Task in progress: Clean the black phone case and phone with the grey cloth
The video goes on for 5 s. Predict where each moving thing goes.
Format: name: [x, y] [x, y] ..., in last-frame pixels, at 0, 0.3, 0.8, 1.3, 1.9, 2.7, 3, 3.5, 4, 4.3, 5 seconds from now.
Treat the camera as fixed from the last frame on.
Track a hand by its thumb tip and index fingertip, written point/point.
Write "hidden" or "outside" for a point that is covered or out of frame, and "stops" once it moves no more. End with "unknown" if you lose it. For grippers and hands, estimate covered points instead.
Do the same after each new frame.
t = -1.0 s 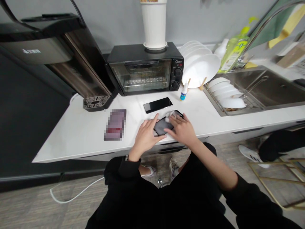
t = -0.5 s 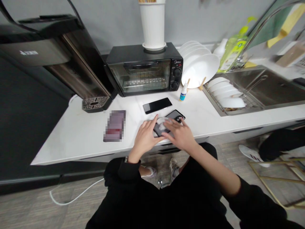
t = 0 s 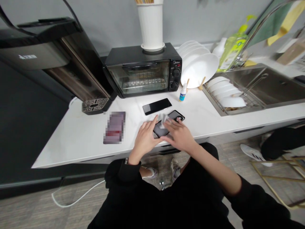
grey cloth: [163, 120] [170, 118] [158, 132] [174, 114] [160, 127] [163, 121] [176, 115] [159, 130] [177, 116] [178, 116] [171, 118]
right hand: [161, 138]/[163, 124] [162, 133]/[165, 121] [157, 141]/[157, 130] [166, 126]/[168, 118] [158, 138]/[160, 125] [157, 137]/[159, 124] [169, 126]/[170, 118] [162, 141]/[161, 128] [167, 130]/[167, 121] [170, 130]/[170, 120] [162, 132]/[164, 121]

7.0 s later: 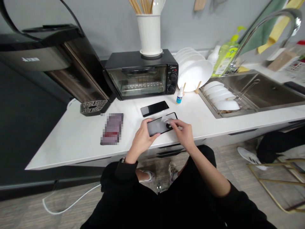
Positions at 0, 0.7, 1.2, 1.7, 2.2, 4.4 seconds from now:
grey cloth: [167, 120] [160, 119] [157, 123] [169, 111] [160, 121] [147, 126]
left hand: [158, 131]/[153, 121] [154, 132]/[155, 133] [152, 132]/[154, 134] [156, 131]/[158, 127] [154, 131]/[156, 131] [150, 131]/[151, 135]
right hand: [171, 122]/[169, 121] [156, 136]/[154, 122] [148, 151]/[147, 129] [162, 128]/[161, 116] [154, 139]/[150, 123] [140, 151]/[140, 129]

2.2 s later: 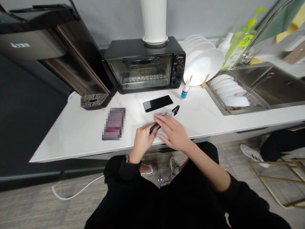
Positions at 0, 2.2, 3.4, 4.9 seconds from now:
grey cloth: [163, 118] [150, 122] [165, 111] [162, 114]
right hand: [157, 136]/[153, 119] [142, 148]/[143, 125] [153, 131]/[160, 110] [154, 134]/[156, 115]

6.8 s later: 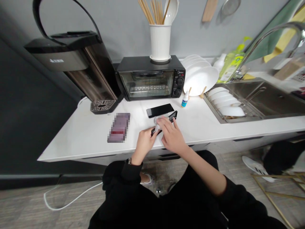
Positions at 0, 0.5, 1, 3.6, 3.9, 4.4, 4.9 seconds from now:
grey cloth: [159, 123] [160, 121] [167, 117] [155, 124] [171, 114] [169, 116] [168, 116]
right hand: [165, 136]/[156, 121] [165, 135]/[156, 119] [171, 130]/[170, 112] [160, 142]/[150, 126] [169, 130]/[169, 111] [173, 129]/[168, 112] [173, 130]/[167, 114]

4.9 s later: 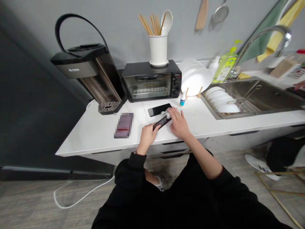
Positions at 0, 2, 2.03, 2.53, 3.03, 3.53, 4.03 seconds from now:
grey cloth: [167, 114] [156, 124] [150, 127] [181, 115] [177, 108] [169, 105] [162, 118]
right hand: [172, 126]/[166, 111] [162, 135]/[155, 119] [159, 138]/[151, 122] [184, 115]/[184, 123] [181, 112]/[175, 116] [173, 113]/[166, 108] [169, 116]/[160, 109]

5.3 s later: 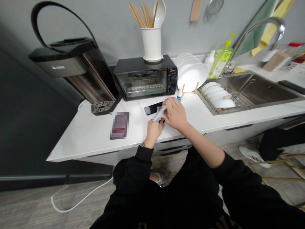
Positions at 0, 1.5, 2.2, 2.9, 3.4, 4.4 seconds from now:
right hand: [164, 113]/[159, 108] [163, 117]/[156, 107] [163, 117]/[155, 107] [164, 116]/[156, 106] [162, 117]/[153, 106] [166, 115]/[157, 104]

